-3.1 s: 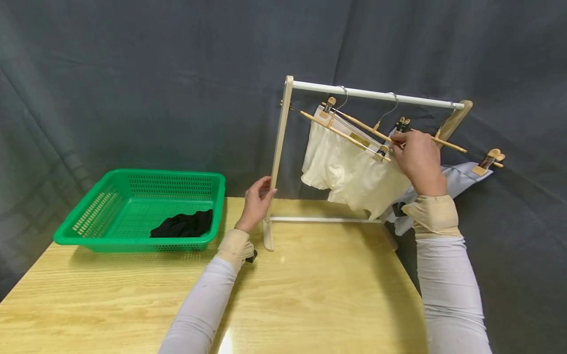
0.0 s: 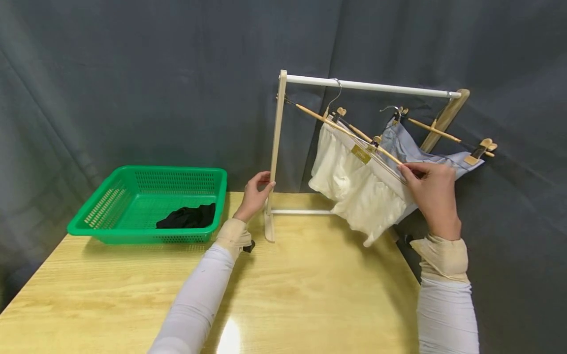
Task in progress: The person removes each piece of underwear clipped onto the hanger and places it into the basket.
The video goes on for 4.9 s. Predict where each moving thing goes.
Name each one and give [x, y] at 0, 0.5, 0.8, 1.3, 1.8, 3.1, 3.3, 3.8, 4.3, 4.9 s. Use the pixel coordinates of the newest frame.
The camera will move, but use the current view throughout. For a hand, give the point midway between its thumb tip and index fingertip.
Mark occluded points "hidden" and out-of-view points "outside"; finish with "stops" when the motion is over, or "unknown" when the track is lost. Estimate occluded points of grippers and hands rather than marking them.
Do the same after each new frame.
cream white underwear: [361, 185] [349, 214] [339, 219] [333, 231] [319, 237] [278, 224] [273, 222] [271, 222] [269, 222] [259, 224]
wooden clip hanger: [372, 144] [357, 180] [347, 190] [336, 202] [317, 210] [282, 193] [279, 192] [276, 192] stops
left hand: [275, 178] [265, 189] [260, 195] [266, 193] [272, 191] [236, 176] [231, 178] [227, 188] [225, 184] [224, 181]
right hand: [407, 165] [392, 197] [381, 206] [372, 218] [353, 222] [320, 200] [316, 197] [312, 190] [307, 195] [293, 198]

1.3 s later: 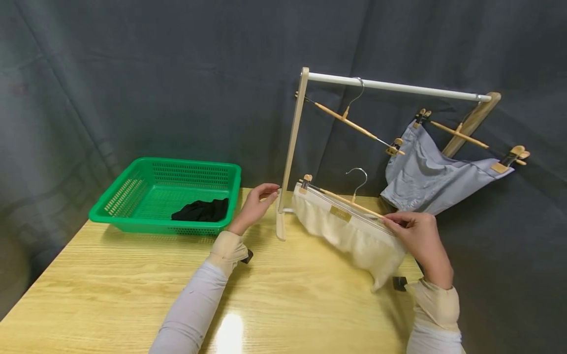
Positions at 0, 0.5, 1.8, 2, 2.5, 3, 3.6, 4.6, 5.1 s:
cream white underwear: [347, 233] [333, 238] [293, 223] [288, 221] [285, 221] [283, 220] [274, 222] stops
wooden clip hanger: [352, 204] [332, 211] [298, 192] [294, 191] [291, 191] [288, 190] [288, 190] [292, 195] [292, 195]
left hand: [281, 191] [287, 189] [252, 173] [247, 175] [243, 184] [241, 180] [240, 177] [244, 187] [242, 184]
right hand: [390, 222] [369, 225] [336, 201] [332, 198] [328, 191] [323, 196] [308, 198] [298, 200] [297, 200]

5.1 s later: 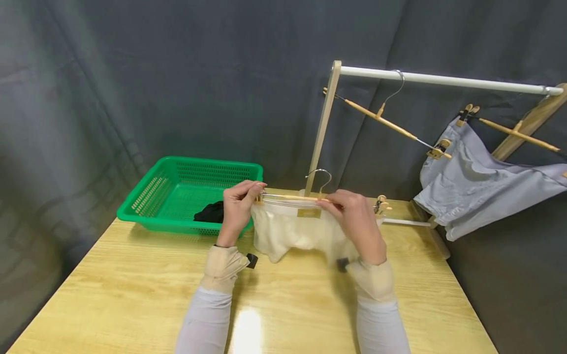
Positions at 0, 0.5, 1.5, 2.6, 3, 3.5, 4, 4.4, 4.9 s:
cream white underwear: [299, 231] [301, 232] [310, 251] [309, 251] [316, 250] [319, 248] [320, 248] [320, 249] [319, 258]
wooden clip hanger: [319, 200] [318, 200] [317, 199] [315, 203] [312, 201] [306, 198] stops
left hand: [265, 187] [264, 187] [266, 180] [298, 206] [295, 204] [291, 201] stops
right hand: [324, 205] [323, 204] [322, 206] [320, 204] [352, 188] [366, 189] [365, 196] stops

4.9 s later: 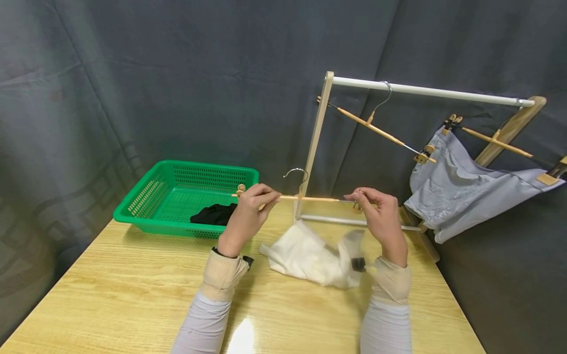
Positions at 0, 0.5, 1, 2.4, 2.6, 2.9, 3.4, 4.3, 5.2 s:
cream white underwear: [312, 258] [312, 258] [312, 258] [314, 258] [313, 258] [317, 258] [312, 266] [286, 238] [240, 192]
wooden clip hanger: [299, 198] [299, 198] [308, 204] [328, 204] [327, 204] [328, 205] [329, 205] [375, 212] [422, 198]
left hand: [283, 201] [284, 201] [292, 207] [326, 246] [333, 252] [321, 256] [309, 256] [284, 229] [236, 183]
right hand: [356, 197] [356, 197] [350, 197] [337, 209] [337, 209] [339, 210] [338, 210] [385, 218] [436, 203]

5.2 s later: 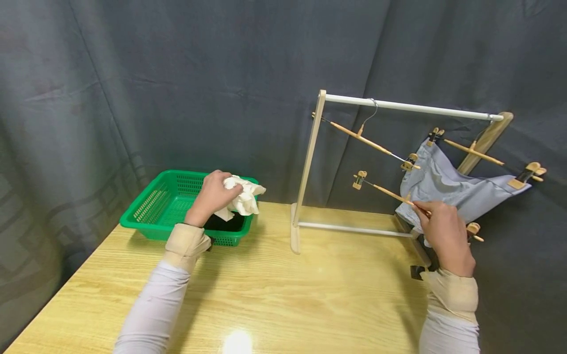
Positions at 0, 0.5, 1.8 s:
cream white underwear: [241, 197] [226, 192] [212, 196]
wooden clip hanger: [408, 202] [429, 186] [430, 137]
left hand: [238, 189] [220, 177] [205, 184]
right hand: [421, 206] [442, 188] [444, 143]

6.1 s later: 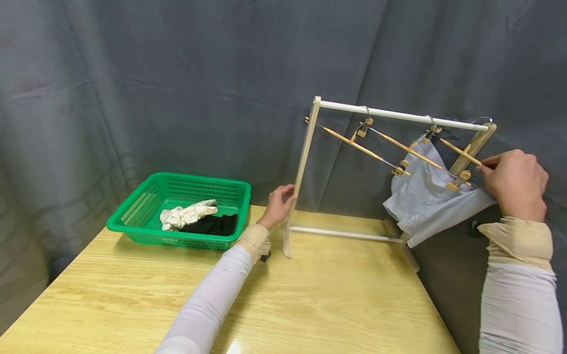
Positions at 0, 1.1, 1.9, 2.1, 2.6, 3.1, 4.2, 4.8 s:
gray-blue underwear: [431, 200] [420, 224] [390, 245] [384, 246] [363, 253] [337, 254] [296, 246] [294, 246]
wooden clip hanger: [464, 154] [449, 187] [406, 213] [399, 214] [374, 221] [347, 219] [305, 211] [304, 212]
left hand: [300, 192] [300, 192] [300, 192] [300, 192] [296, 198] [296, 197] [257, 197] [260, 200]
right hand: [494, 166] [474, 205] [427, 231] [421, 233] [402, 238] [376, 237] [334, 221] [332, 221]

